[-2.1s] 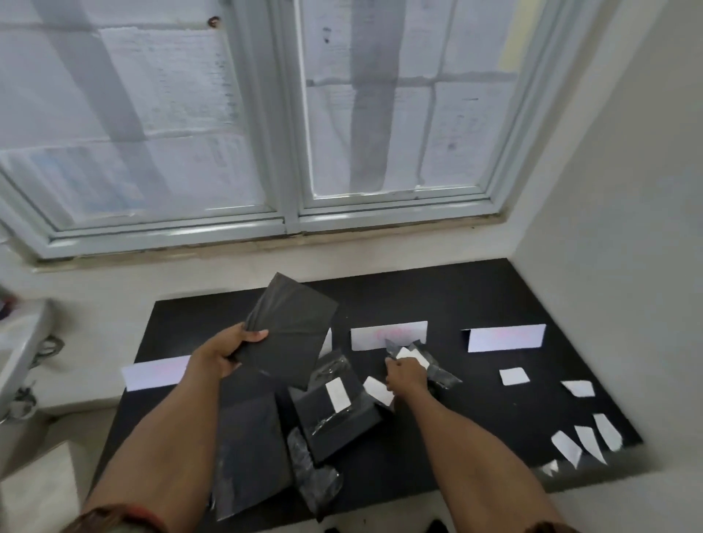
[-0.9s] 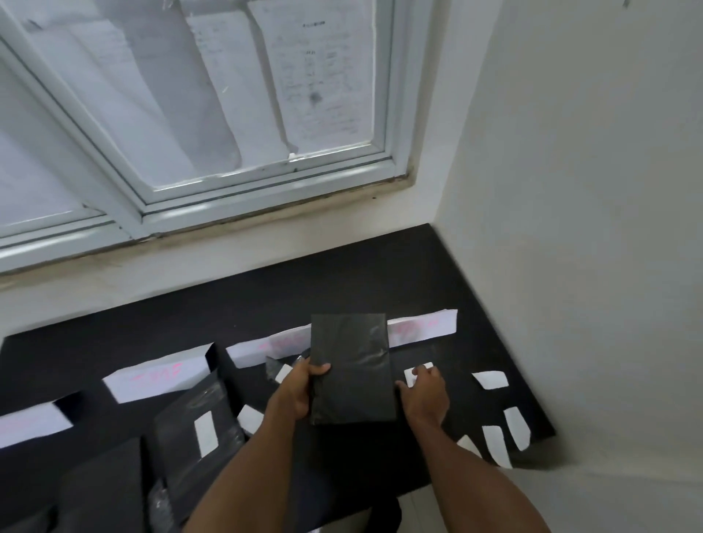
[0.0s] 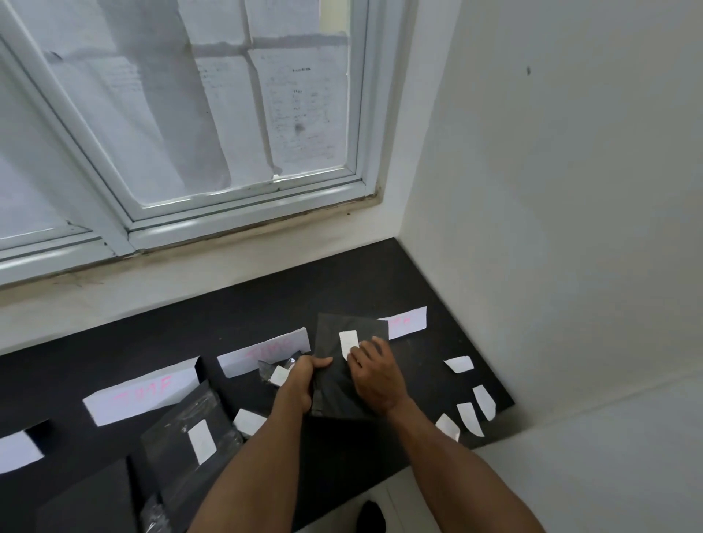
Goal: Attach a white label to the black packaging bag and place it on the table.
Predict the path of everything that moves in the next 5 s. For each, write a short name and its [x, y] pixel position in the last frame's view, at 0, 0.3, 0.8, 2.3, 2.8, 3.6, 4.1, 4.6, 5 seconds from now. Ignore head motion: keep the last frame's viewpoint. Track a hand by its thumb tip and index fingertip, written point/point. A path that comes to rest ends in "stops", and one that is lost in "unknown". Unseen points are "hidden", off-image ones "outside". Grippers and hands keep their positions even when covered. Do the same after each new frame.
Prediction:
large flat black bag: [347, 366] [339, 368] [318, 368] [197, 390] [177, 424] [182, 463] [177, 460] stops
white label: [348, 343] [349, 345] [325, 348] [204, 370] [186, 404] [180, 447] [173, 447] stops
medium black pouch: hidden hidden hidden outside outside outside outside outside [178, 395]
left hand: [337, 367]/[345, 364] [323, 372]/[333, 369] [295, 375]/[304, 372] [154, 412]/[172, 405] [127, 445]/[151, 434] outside outside outside [182, 404]/[178, 403]
right hand: [352, 360]/[354, 361] [348, 376]/[347, 380] [303, 382]/[320, 343] [159, 466]/[156, 421] [158, 430]/[171, 389] [198, 460]/[211, 422] [165, 459]/[173, 426] [115, 463]/[127, 436] [193, 396]/[204, 384]

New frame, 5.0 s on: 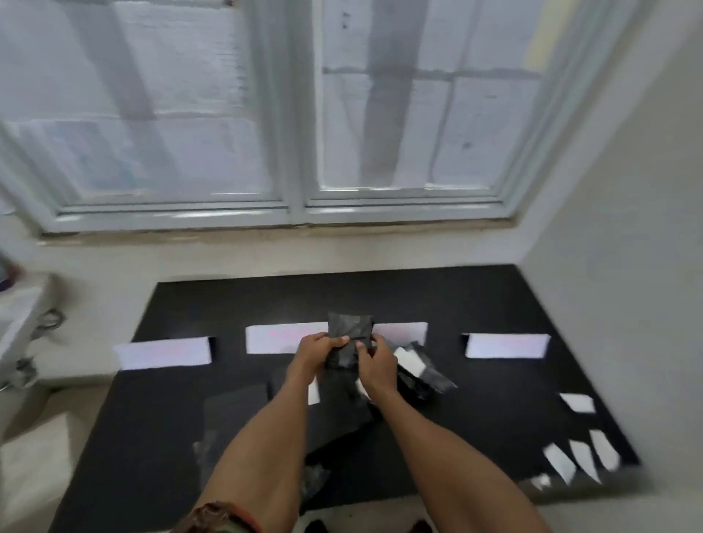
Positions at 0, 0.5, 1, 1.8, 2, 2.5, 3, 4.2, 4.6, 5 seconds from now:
medium black pouch: [349, 339] [517, 399] [530, 417] [483, 370] [462, 359] [428, 337] [394, 323] [195, 409] [167, 439] [163, 442]
white label: [559, 462] [562, 457] [564, 452] [502, 366] [476, 351] [432, 334] [393, 321] [193, 403] [154, 432] [157, 435]
large flat black bag: [233, 418] [233, 418] [233, 418] [233, 418] [233, 418] [233, 418] [233, 418] [233, 418] [240, 438] [243, 435]
left hand: [350, 347]/[346, 346] [517, 400]/[513, 396] [531, 418]/[528, 410] [484, 370]/[481, 368] [464, 357]/[462, 353] [419, 340]/[426, 333] [397, 310]/[391, 318] [177, 434]/[186, 412] [151, 454]/[142, 439] [207, 438]/[204, 456]
right hand: [362, 343]/[366, 337] [582, 446]/[581, 445] [578, 444]/[600, 464] [515, 374]/[513, 363] [484, 359]/[487, 346] [435, 336]/[442, 336] [391, 333]/[408, 327] [240, 429]/[245, 417] [252, 425]/[260, 414] [243, 423]/[259, 408]

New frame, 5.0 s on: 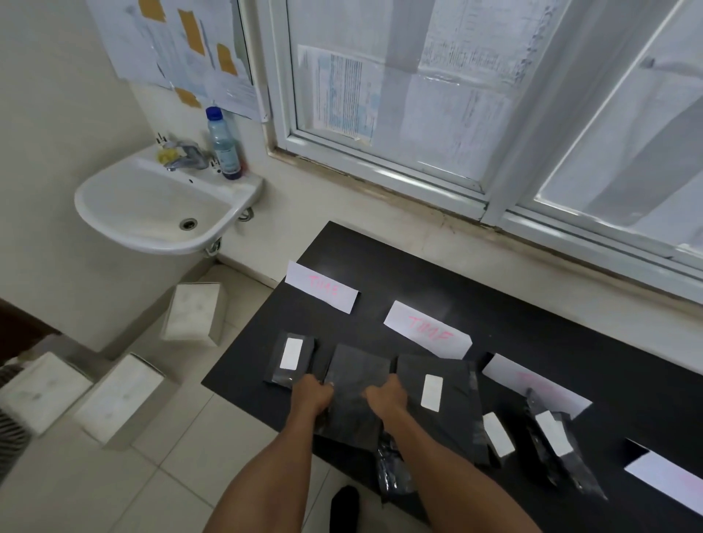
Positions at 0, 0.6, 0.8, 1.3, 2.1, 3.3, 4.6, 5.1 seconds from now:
large flat black bag: [354, 396] [404, 350] [483, 352] outside outside outside [436, 338] [372, 373]
white label: outside outside outside outside outside outside [437, 327] [372, 364]
left hand: [332, 383]/[321, 395] [383, 347]/[383, 349] [480, 338]/[466, 346] outside/[700, 490] outside outside [432, 350]/[408, 326] [350, 356]/[351, 358]
right hand: [369, 391]/[381, 383] [433, 356]/[434, 349] [528, 367]/[528, 362] outside outside outside [440, 354]/[484, 321] [380, 381]/[393, 370]

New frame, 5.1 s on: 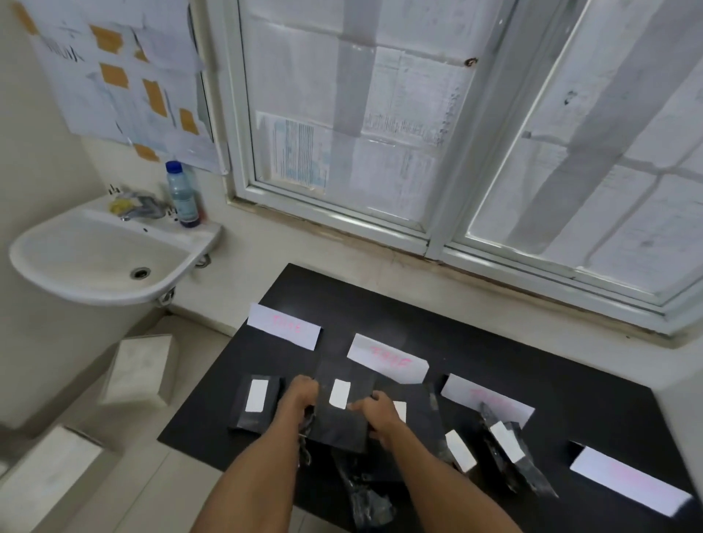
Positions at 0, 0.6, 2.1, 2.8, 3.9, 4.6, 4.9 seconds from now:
large flat black bag: [339, 403] [348, 417] [354, 410] stops
white label: [339, 393] [345, 404] hidden hidden [347, 407] stops
small black packet: [304, 451] hidden outside outside [572, 450] [547, 432] [540, 427]
white label: outside outside outside outside [570, 446] [546, 428] [535, 421]
left hand: [317, 388]/[318, 391] [307, 402]/[280, 416] outside outside [569, 454]/[573, 445] [548, 421]/[549, 425] [533, 416]/[542, 403]
right hand: [348, 408]/[359, 397] [366, 411]/[383, 400] outside outside [595, 460]/[605, 440] [570, 430]/[571, 435] [565, 432]/[558, 420]

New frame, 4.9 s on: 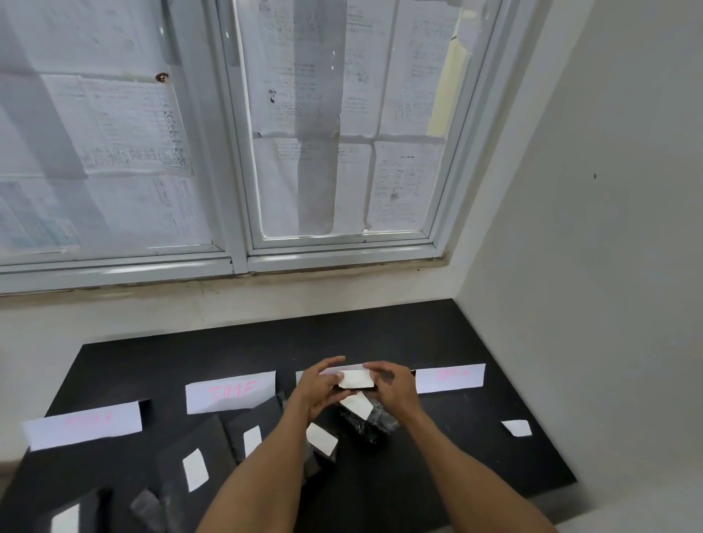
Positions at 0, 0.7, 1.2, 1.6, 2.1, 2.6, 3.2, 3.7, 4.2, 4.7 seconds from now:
small black packet: [356, 382] [360, 384] [349, 392] [339, 428] [330, 413] stops
white label: [356, 378] [360, 382] [349, 390] [336, 427] [328, 410] stops
small black packet: [148, 509] [148, 509] [148, 509] [148, 509] [148, 509] [139, 510] [135, 525] [200, 476] [400, 451] [410, 478]
left hand: [343, 378]/[348, 363] [345, 395]/[352, 380] [334, 398]/[340, 388] [263, 444]/[265, 426] [119, 521]/[119, 524] outside/[110, 530] outside [196, 464]/[201, 465] [402, 448]/[405, 440] [416, 480]/[415, 468]
right hand: [372, 376]/[366, 369] [371, 393]/[371, 382] [356, 402]/[359, 394] [338, 442]/[347, 441] [250, 438]/[253, 424] [130, 527]/[128, 502] outside/[141, 491] [200, 474]/[191, 473] [458, 458]/[455, 455] [497, 485]/[499, 514]

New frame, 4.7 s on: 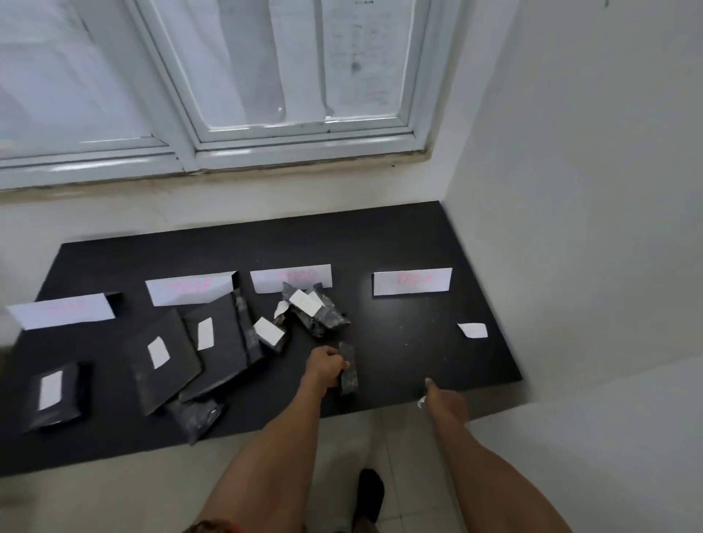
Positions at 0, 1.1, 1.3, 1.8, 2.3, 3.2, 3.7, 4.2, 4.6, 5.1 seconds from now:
small black packet: [348, 368] [295, 329] [286, 322] [273, 319] [274, 324] [272, 312] [268, 310] [266, 307] [269, 314] [260, 319]
white label: [422, 401] [294, 344] [279, 337] [259, 337] [270, 335] [259, 320] [255, 313] [256, 308] [255, 315] [245, 319]
left hand: [345, 369]/[345, 360] [279, 333]/[285, 321] [269, 328]/[276, 319] [256, 325]/[264, 314] [250, 321]/[257, 308] [253, 318]/[255, 300] [246, 296]/[250, 299] [251, 319]/[242, 299] [245, 305]/[245, 308] [233, 331]/[242, 315]
right hand: [427, 379]/[426, 402] [291, 319]/[295, 319] [279, 311]/[282, 313] [262, 308]/[271, 306] [260, 313]/[268, 306] [248, 301]/[269, 302] [257, 332]/[264, 313] [264, 315]/[265, 304] [255, 332]/[266, 305] [250, 334]/[258, 318]

